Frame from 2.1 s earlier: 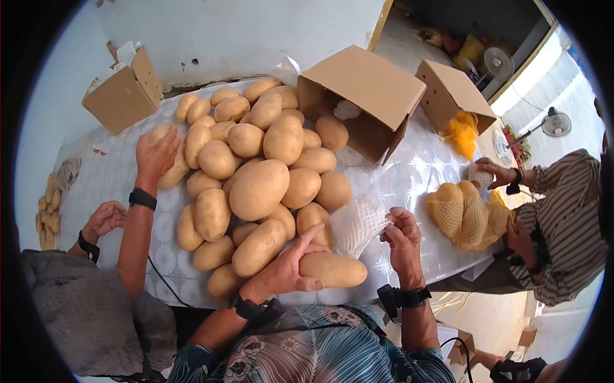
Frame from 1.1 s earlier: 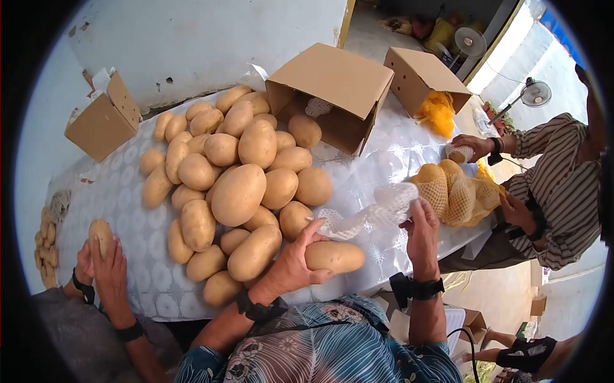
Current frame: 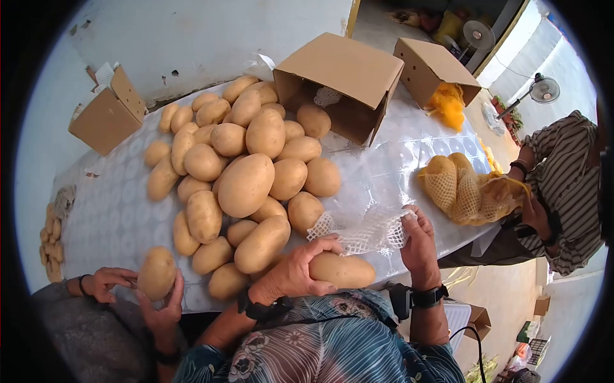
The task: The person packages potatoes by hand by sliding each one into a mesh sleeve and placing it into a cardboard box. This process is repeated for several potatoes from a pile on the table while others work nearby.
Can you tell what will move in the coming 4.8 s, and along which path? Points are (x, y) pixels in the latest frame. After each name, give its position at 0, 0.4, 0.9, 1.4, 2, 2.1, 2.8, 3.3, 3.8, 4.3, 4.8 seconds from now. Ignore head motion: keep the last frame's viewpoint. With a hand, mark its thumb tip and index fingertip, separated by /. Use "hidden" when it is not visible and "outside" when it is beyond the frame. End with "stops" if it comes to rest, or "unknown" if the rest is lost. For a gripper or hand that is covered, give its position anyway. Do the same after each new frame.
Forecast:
long oval potato: (342, 270) (347, 271) (352, 270) (360, 287) (372, 294) (369, 282) (356, 235) (366, 238) (363, 231) (357, 233) (339, 243)
white foam mesh sleeve: (374, 232) (366, 235) (377, 236) (374, 257) (383, 261) (382, 259) (359, 239) (356, 243) (353, 237) (361, 249) (333, 225)
white foam mesh sleeve: (322, 227) (335, 228) (335, 228) (335, 228) (335, 228) (335, 228) hidden hidden hidden hidden hidden
left hand: (335, 291)/(340, 249) (339, 292)/(343, 250) (346, 288)/(344, 250) (354, 303)/(362, 267) (353, 295)/(371, 245) (352, 282)/(364, 243) (341, 234)/(338, 212) (344, 262)/(345, 234) (330, 257)/(341, 242) (375, 261)/(349, 212) (321, 226)/(334, 210)
right hand: (402, 217)/(398, 212) (383, 242)/(393, 229) (419, 233)/(409, 226) (387, 250)/(389, 243) (395, 250)/(390, 252) (399, 249)/(394, 251) (341, 293)/(344, 284) (370, 273)/(370, 214) (355, 261)/(350, 228) (362, 273)/(364, 229) (357, 261)/(362, 228)

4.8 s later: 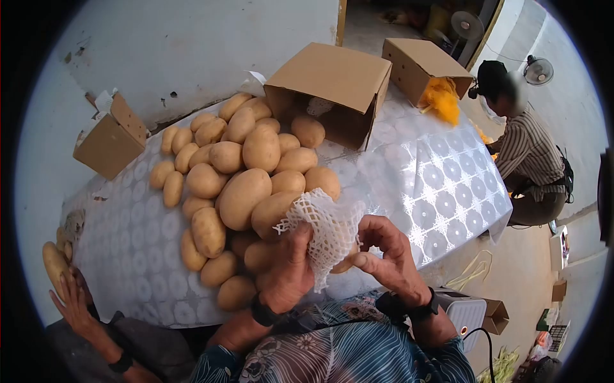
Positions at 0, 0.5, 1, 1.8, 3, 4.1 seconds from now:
long oval potato: (333, 247) (320, 243) (319, 242) (338, 222) (421, 152) (410, 144)
white foam mesh sleeve: (326, 230) (315, 227) (324, 233) (347, 239) (421, 153) (412, 145)
left hand: (313, 232)/(329, 216) (283, 211)/(322, 207) (303, 224)/(326, 218) (350, 235)/(328, 207) (343, 280)/(347, 257) (338, 275)/(337, 255)
right hand: (351, 263)/(355, 231) (407, 273)/(402, 269) (423, 258)/(414, 255) (348, 278)/(344, 215) (424, 162)/(436, 138) (299, 132)/(310, 115)

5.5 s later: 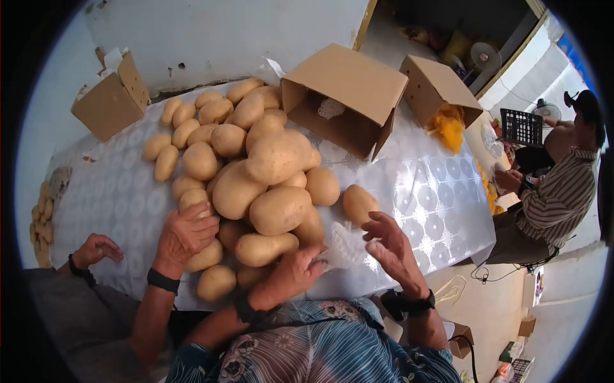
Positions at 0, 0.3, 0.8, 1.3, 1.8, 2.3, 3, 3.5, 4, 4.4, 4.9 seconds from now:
white foam mesh sleeve: (343, 247) (348, 237) (353, 253) (347, 262) (334, 267) (339, 257) (351, 252) (354, 232) (365, 251) (368, 253) (378, 243)
short oval potato: (361, 205) (361, 205) (361, 205) (361, 205) (361, 205) (380, 225) (372, 275) (360, 249) (366, 246) (369, 248) (379, 235)
left hand: (326, 263)/(326, 254) (323, 257)/(322, 249) (330, 267)/(325, 252) (325, 261)/(321, 250) (328, 260)/(320, 252) (326, 254)/(321, 248) (338, 268)/(339, 260) (344, 263)/(344, 254) (352, 278)/(347, 269) (352, 265)/(348, 244) (363, 258)/(357, 228)
right hand: (368, 243)/(369, 223) (377, 240)/(378, 234) (365, 254)/(366, 252) (367, 259)/(365, 261) (379, 236)/(387, 225) (383, 236)/(386, 206) (378, 293)/(375, 257) (359, 253)/(375, 235) (374, 279)/(376, 273) (390, 255)/(409, 235) (376, 250)/(390, 223)

